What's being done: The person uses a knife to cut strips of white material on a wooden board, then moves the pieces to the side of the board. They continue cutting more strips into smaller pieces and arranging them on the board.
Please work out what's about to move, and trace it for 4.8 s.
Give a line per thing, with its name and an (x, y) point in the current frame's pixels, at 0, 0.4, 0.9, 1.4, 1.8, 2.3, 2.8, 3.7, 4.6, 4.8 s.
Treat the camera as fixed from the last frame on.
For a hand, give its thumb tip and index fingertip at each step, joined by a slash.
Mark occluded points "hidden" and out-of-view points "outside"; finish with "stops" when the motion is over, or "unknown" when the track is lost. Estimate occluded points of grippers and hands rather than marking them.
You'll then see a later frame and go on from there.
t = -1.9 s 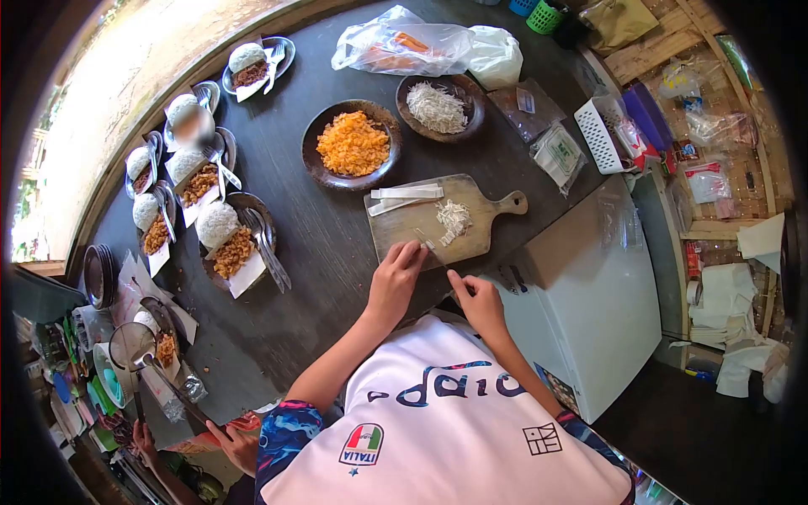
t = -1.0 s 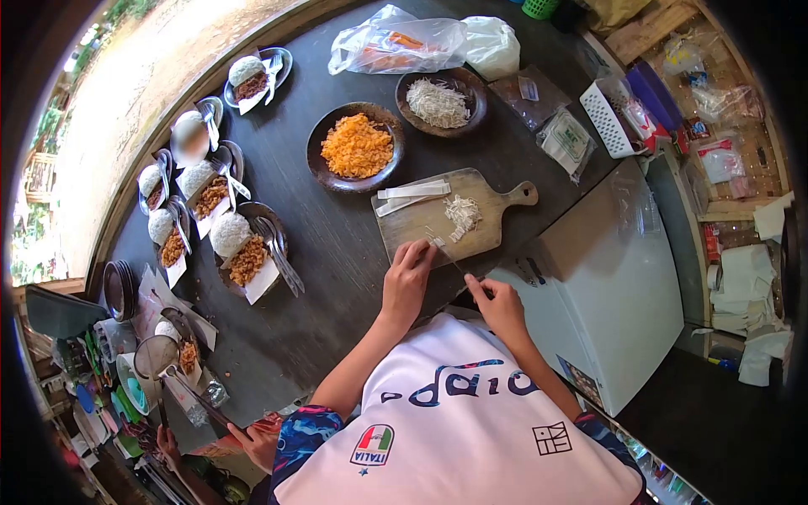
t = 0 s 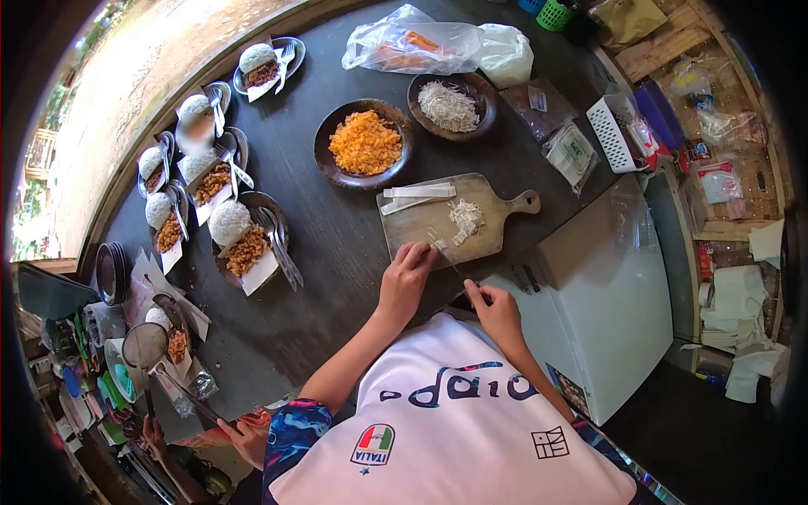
right hand: (467, 282)/(476, 301) (464, 277)/(472, 295) (463, 278)/(473, 296) (460, 278)/(470, 292) (457, 276)/(467, 292) (462, 277)/(474, 299) (457, 276)/(468, 295) stops

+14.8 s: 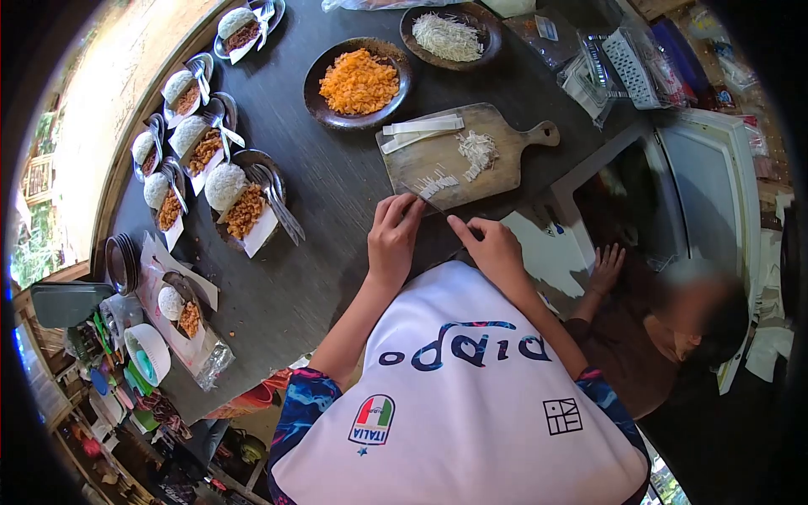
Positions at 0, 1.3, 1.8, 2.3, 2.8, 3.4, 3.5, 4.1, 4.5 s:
left hand: (417, 215)/(422, 202) (416, 218)/(420, 205) (414, 216)/(418, 203) (414, 217)/(418, 204) (413, 216)/(417, 205) (414, 214)/(417, 204) (413, 213)/(415, 204) (418, 209)/(417, 198) (385, 175)/(382, 157)
right hand: (452, 221)/(468, 237) (449, 222)/(466, 239) (458, 229)/(475, 246) (449, 223)/(465, 242) (457, 230)/(473, 248) (452, 228)/(470, 247) (458, 231)/(475, 251) (459, 225)/(471, 250) (455, 236)/(467, 262)

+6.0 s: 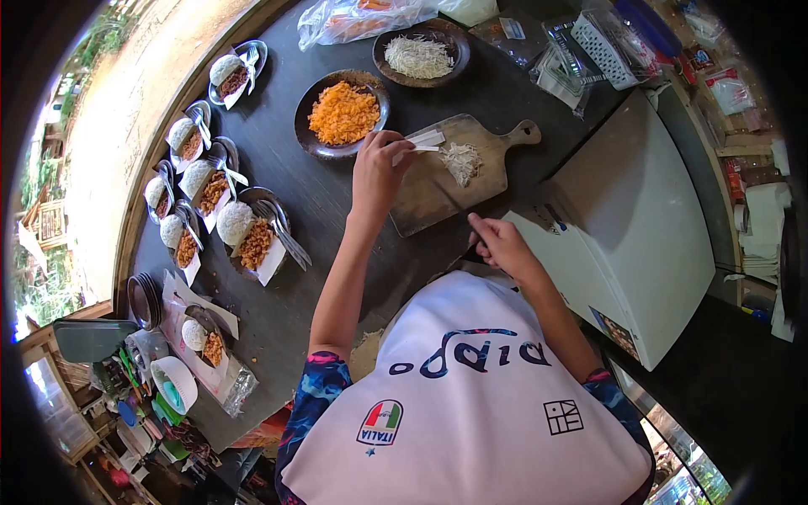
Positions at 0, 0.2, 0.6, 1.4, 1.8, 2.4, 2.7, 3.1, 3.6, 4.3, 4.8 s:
flat white strip: (419, 149) (418, 151) (428, 200) (436, 203) (437, 203) (441, 200) (442, 198) (442, 198) hidden hidden hidden
left hand: (412, 157)/(412, 145) (408, 156)/(410, 147) (418, 209)/(422, 195) (437, 221)/(445, 198) (437, 221)/(446, 198) (438, 227)/(444, 199) stops
right hand: (471, 216)/(474, 242) (467, 216)/(470, 242) (480, 217)/(480, 245) (484, 233)/(492, 247) (477, 222)/(485, 232) (490, 233)/(498, 246) (481, 226)/(490, 236) (480, 227)/(489, 238) (477, 223)/(486, 232) (474, 223)/(483, 232) (480, 229)/(488, 239)

